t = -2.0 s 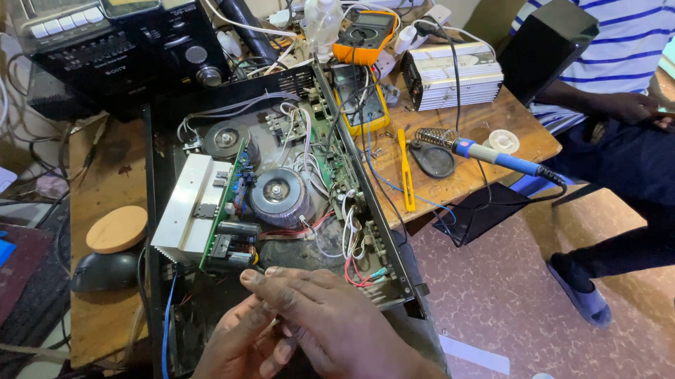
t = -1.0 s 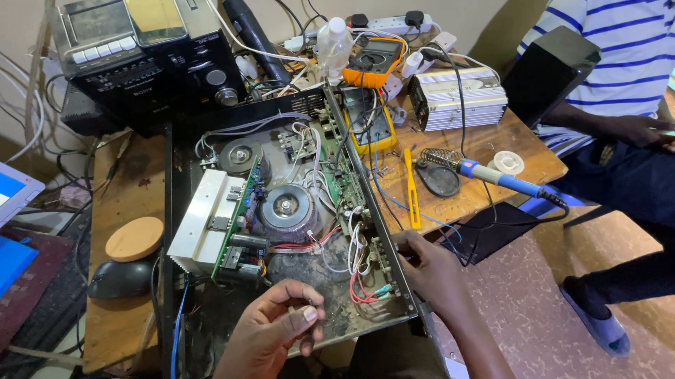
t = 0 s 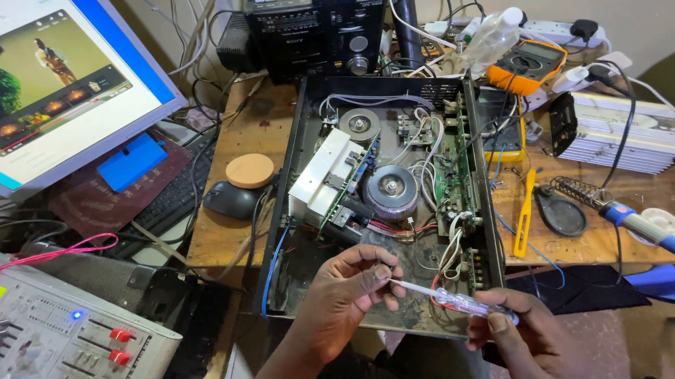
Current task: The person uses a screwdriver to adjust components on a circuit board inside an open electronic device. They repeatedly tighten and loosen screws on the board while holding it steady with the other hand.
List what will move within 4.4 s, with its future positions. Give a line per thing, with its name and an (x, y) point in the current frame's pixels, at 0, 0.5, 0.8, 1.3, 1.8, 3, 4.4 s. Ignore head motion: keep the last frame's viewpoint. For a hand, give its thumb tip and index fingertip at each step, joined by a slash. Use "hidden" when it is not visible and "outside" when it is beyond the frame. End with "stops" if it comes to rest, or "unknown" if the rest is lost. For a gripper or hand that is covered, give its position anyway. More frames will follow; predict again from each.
clear-handled tester screwdriver: (456, 301) (459, 294) (460, 293) (466, 293) (455, 290) (422, 242) (391, 215)
green circuit board with aluminium heatsink: (332, 183) (332, 183) (332, 183) (332, 183) (332, 183) (327, 173) (326, 168)
small metal screw: (391, 279) (396, 274) (398, 272) (398, 267) (385, 254) hidden hidden
left hand: (388, 270)/(395, 265) (391, 269)/(400, 270) (392, 267)/(402, 271) (395, 268)/(401, 265) (389, 265)/(396, 249) (313, 210)/(317, 221) (300, 194)/(305, 220)
right hand: (498, 322)/(483, 299) (509, 308)/(486, 290) (511, 305)/(487, 289) (511, 313)/(498, 289) (495, 320)/(487, 292) (460, 266)/(449, 244) (404, 232)/(399, 213)

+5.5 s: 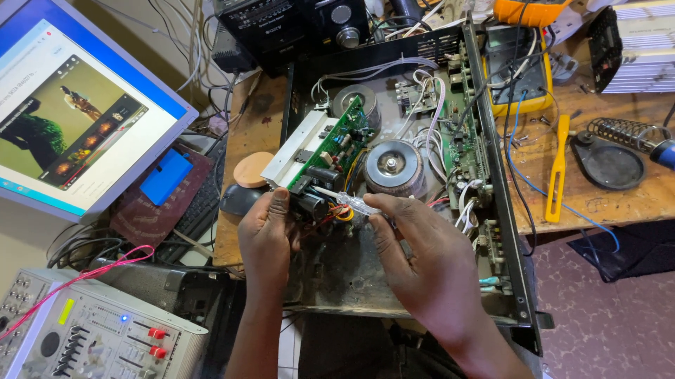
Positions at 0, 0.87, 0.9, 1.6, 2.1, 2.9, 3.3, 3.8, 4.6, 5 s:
clear-handled tester screwdriver: (353, 203) (360, 206) (360, 206) (358, 210) (360, 206) (361, 205) (356, 203) (356, 205) (374, 209) (393, 227)
left hand: (281, 189)/(293, 214) (282, 188)/(293, 215) (282, 188)/(293, 215) (284, 189)/(301, 193) (286, 189)/(302, 197) (285, 191)/(298, 209) (285, 190)/(300, 206) (286, 190)/(302, 201) (292, 195)/(297, 226) (306, 206)/(310, 217)
right hand: (374, 221)/(367, 200) (386, 232)/(372, 206) (386, 232)/(372, 206) (383, 235)/(369, 212) (387, 231)/(373, 208) (389, 233)/(374, 209) (390, 229)/(372, 209) (389, 232)/(372, 210) (404, 234)/(390, 213) (433, 250)/(417, 233)

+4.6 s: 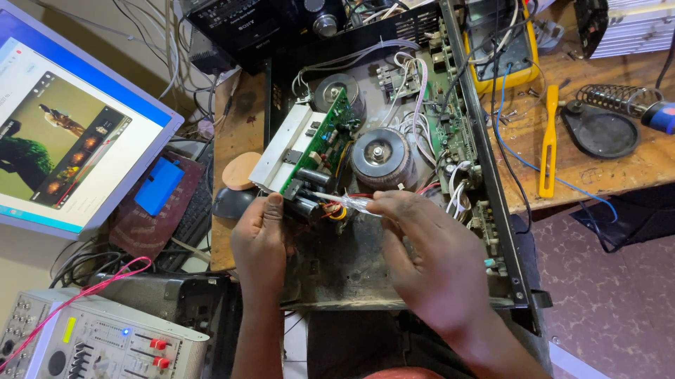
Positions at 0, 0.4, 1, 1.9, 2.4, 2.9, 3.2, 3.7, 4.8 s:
clear-handled tester screwdriver: (353, 203) (372, 221) (369, 256) (366, 241) (367, 219) (347, 200) stops
small metal screw: hidden hidden (321, 248) (302, 232) (310, 202) hidden hidden hidden hidden
left hand: (275, 195)/(282, 226) (289, 206)/(295, 215) (309, 241)/(326, 253) (273, 230)/(286, 236) (281, 206)/(293, 215) (266, 189)/(273, 220) (267, 190)/(274, 220) (270, 191)/(280, 214) (272, 192)/(282, 213)
right hand: (386, 226)/(369, 206) (415, 241)/(397, 225) (418, 266)/(397, 258) (413, 256)/(398, 245) (404, 237)/(390, 221) (378, 223)/(365, 203) (373, 222)/(358, 202) (369, 222)/(358, 203) (377, 226)/(361, 205)

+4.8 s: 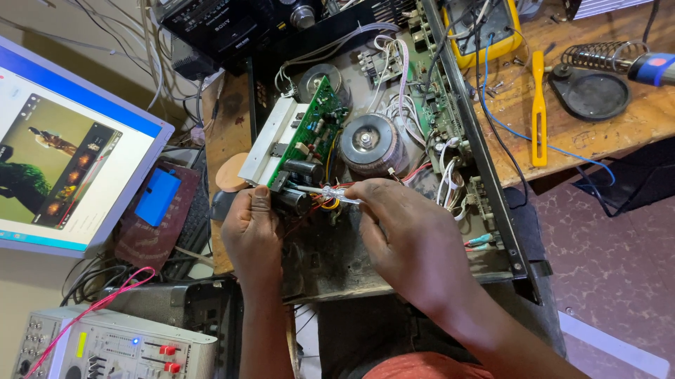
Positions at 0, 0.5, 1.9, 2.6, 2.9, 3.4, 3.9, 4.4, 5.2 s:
clear-handled tester screwdriver: (331, 193) (331, 190) (360, 236) (379, 236) (383, 229) (384, 235) (387, 236) (384, 240) (390, 210)
left hand: (261, 189)/(273, 208) (262, 188)/(276, 202) (306, 236)/(312, 233) (303, 239)/(319, 229) (283, 229)/(302, 228) (310, 239)/(318, 232) (312, 246)/(314, 238) (315, 244)/(319, 239) (289, 210)/(279, 216)
right hand: (366, 210)/(347, 191) (364, 213)/(346, 194) (410, 245)/(388, 237) (412, 234)/(396, 230) (417, 227)/(401, 222) (416, 229)/(400, 230) (419, 227)/(401, 232) (408, 244)/(397, 234) (421, 212)/(403, 205)

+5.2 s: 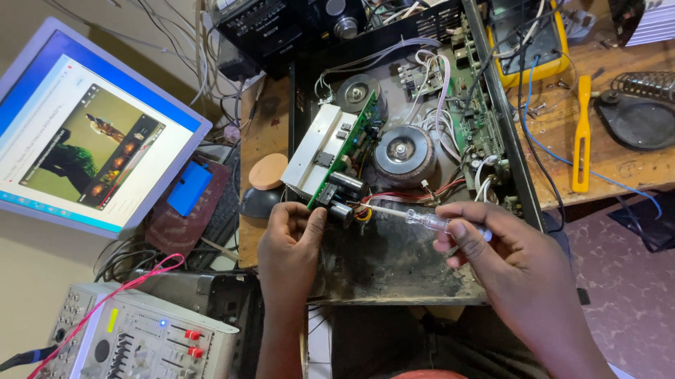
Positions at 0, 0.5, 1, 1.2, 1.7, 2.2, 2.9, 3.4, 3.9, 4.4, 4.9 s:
clear-handled tester screwdriver: (424, 220) (404, 196) (399, 193) (402, 207) (404, 235) (408, 238) (398, 241) (401, 237) stops
left hand: (322, 211)/(312, 217) (294, 184)/(297, 212) (300, 187)/(301, 214) (307, 197)/(307, 203) (339, 234)/(349, 227) (339, 241)/(337, 233) (336, 243)/(335, 234) (331, 242)/(336, 222) (335, 233)/(336, 229) (333, 236)/(337, 222) (337, 238)/(340, 233)
right hand: (456, 225)/(437, 216) (431, 209)/(421, 195) (424, 202)/(414, 188) (431, 213)/(419, 204) (433, 238)/(418, 229) (436, 236)/(422, 233) (422, 251)/(412, 239) (426, 248)/(414, 236) stops

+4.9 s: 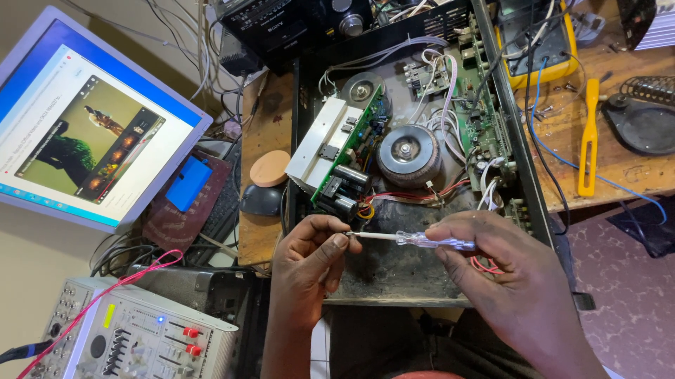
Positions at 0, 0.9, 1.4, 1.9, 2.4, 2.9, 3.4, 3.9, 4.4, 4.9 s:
clear-handled tester screwdriver: (413, 239) (407, 247) (410, 243) (417, 215) (410, 196) (391, 194) (378, 188) (376, 189) (372, 191) (376, 203)
small metal screw: (349, 234) (346, 240) (335, 234) hidden hidden hidden hidden hidden hidden hidden
left hand: (343, 238)/(346, 232) (342, 242)/(346, 238) (316, 229)/(337, 222) (327, 210)/(325, 205) (297, 183)/(302, 210) (298, 183)/(303, 207) (298, 183)/(301, 209) (299, 183)/(301, 210) (299, 184)/(304, 210) (311, 207)/(320, 221)
right hand: (437, 252)/(427, 240) (434, 263)/(418, 248) (436, 257)/(424, 243) (444, 233)/(435, 213) (438, 215)/(426, 194) (411, 206)/(403, 189) (396, 201)/(390, 183) (394, 201)/(388, 181) (392, 208)/(386, 184) (398, 215)/(390, 198)

